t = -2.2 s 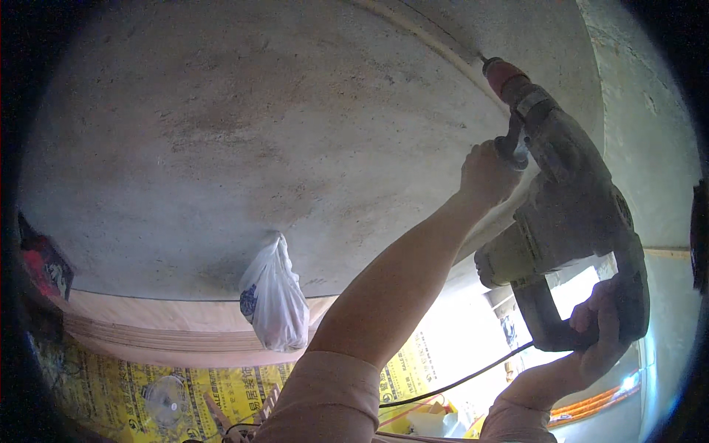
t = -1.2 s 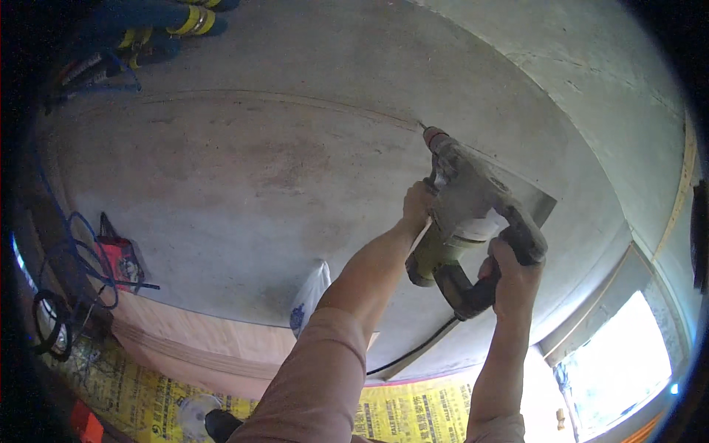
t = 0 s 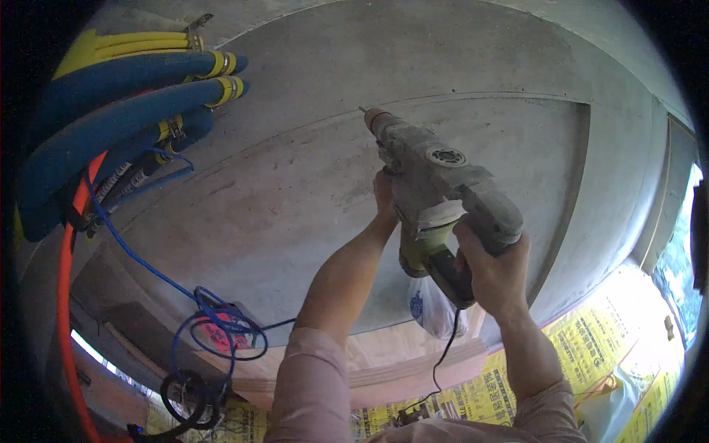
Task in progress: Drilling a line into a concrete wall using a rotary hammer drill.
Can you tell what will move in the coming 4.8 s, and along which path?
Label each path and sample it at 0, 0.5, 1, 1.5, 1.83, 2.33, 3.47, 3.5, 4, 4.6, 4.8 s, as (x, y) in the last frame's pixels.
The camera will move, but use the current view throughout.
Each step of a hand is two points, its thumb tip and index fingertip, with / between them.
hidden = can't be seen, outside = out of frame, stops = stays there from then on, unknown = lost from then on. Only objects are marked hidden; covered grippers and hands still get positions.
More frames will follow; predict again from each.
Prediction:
rotary hammer drill: (432, 188) (429, 185) (435, 182) (435, 166) (434, 166) (430, 165) (425, 159) (427, 160) (432, 155) (431, 152) (426, 149)
left hand: (393, 170)/(402, 171) (394, 165)/(407, 164) (412, 167)/(415, 164) (418, 162)/(415, 161) (429, 165)/(421, 162) (423, 162)/(420, 161) (422, 159)/(420, 155) (419, 158)/(418, 155) (425, 158)/(423, 154) (421, 150)/(422, 151) (423, 153)/(423, 153)
right hand: (461, 226)/(462, 229) (449, 226)/(451, 226) (454, 222)/(455, 219) (445, 208)/(456, 189) (436, 205)/(445, 191) (419, 209)/(431, 194) (415, 202)/(432, 178) (413, 199)/(430, 176) (423, 198)/(439, 169) (434, 190)/(452, 159) (423, 190)/(435, 161)

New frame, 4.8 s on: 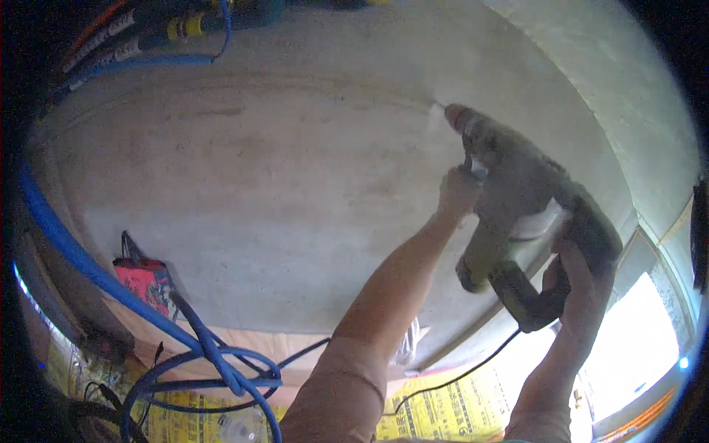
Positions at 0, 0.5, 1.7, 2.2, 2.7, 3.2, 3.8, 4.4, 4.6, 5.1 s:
left hand: (483, 184)/(478, 183) (478, 180)/(478, 179) (487, 175)/(479, 176) (489, 181)/(483, 179) (493, 181)/(485, 177) (494, 178)/(491, 181) (489, 175)/(489, 175) (494, 168)/(491, 167) (498, 168)/(497, 171) (497, 166)/(499, 168)
right hand: (567, 241)/(578, 220) (562, 240)/(568, 228) (567, 243)/(576, 226) (568, 245)/(577, 230) (560, 253)/(575, 227) (558, 249)/(572, 235) (558, 245)/(572, 224) (565, 234)/(577, 210) (562, 238)/(573, 212) (560, 237)/(572, 223)

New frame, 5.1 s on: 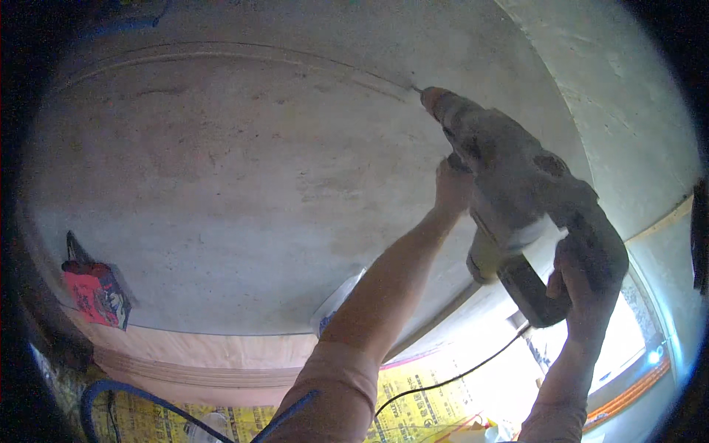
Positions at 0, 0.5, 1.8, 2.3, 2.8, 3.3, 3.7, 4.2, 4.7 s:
rotary hammer drill: (515, 183) (519, 181) (521, 180) (522, 185) (527, 182) (536, 181) (532, 179) (525, 176) (518, 175)
left hand: (475, 158)/(475, 161) (478, 159)/(477, 162) (478, 150)/(481, 150) (483, 156)/(486, 150) (490, 157)/(489, 150) (506, 153)/(501, 142) (491, 152)/(493, 139) (496, 155)/(495, 139) (483, 157)/(481, 145)
right hand: (564, 244)/(574, 230) (565, 243)/(577, 219) (563, 250)/(573, 235) (565, 252)/(581, 222) (567, 250)/(580, 224) (572, 256)/(580, 240) (564, 250)/(573, 232) (569, 252)/(587, 222) (574, 247)/(579, 235)

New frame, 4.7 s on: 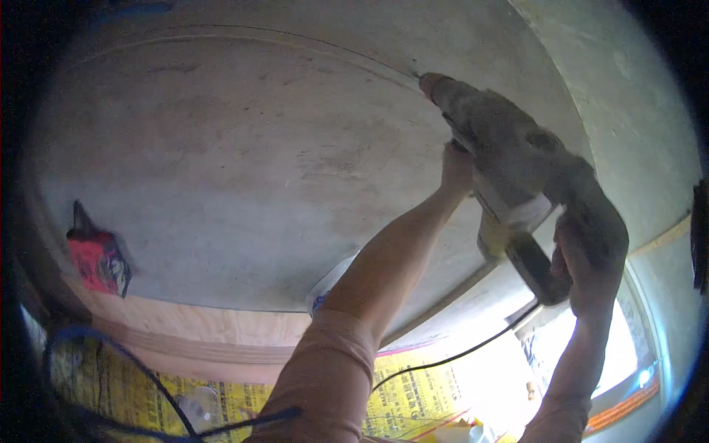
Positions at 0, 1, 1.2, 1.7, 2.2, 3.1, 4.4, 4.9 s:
rotary hammer drill: (516, 164) (330, 397) (317, 409) (317, 420) (322, 421) (361, 410) (343, 436) outside
left hand: (485, 146)/(484, 135) (307, 377)/(314, 367) (303, 394)/(308, 383) (318, 413)/(319, 401) (337, 427)/(337, 415) (325, 407)/(328, 401) outside outside
right hand: (566, 236)/(572, 225) (389, 437)/(386, 420) outside/(374, 429) outside/(375, 437) outside/(373, 432) (403, 441)/(400, 432) (386, 410)/(378, 413) (368, 441)/(361, 442)

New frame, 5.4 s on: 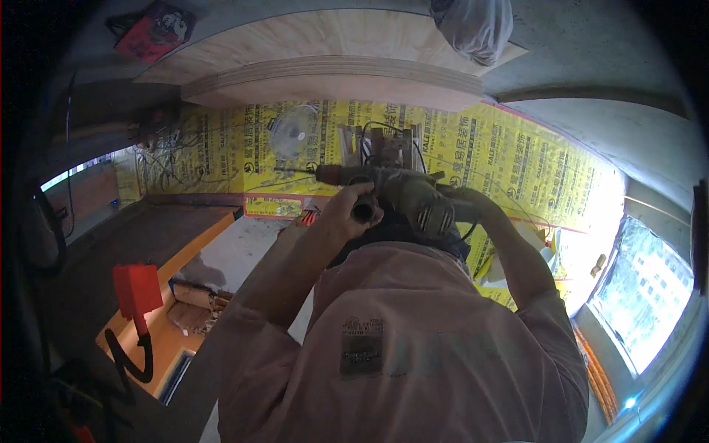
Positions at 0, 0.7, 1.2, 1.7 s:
left hand: (370, 181)/(371, 186) (352, 188)/(367, 202) (295, 233)/(300, 235) (260, 300)/(265, 304)
right hand: (448, 191)/(438, 191) (484, 175)/(481, 188) (429, 138)/(425, 124) (366, 156)/(361, 151)

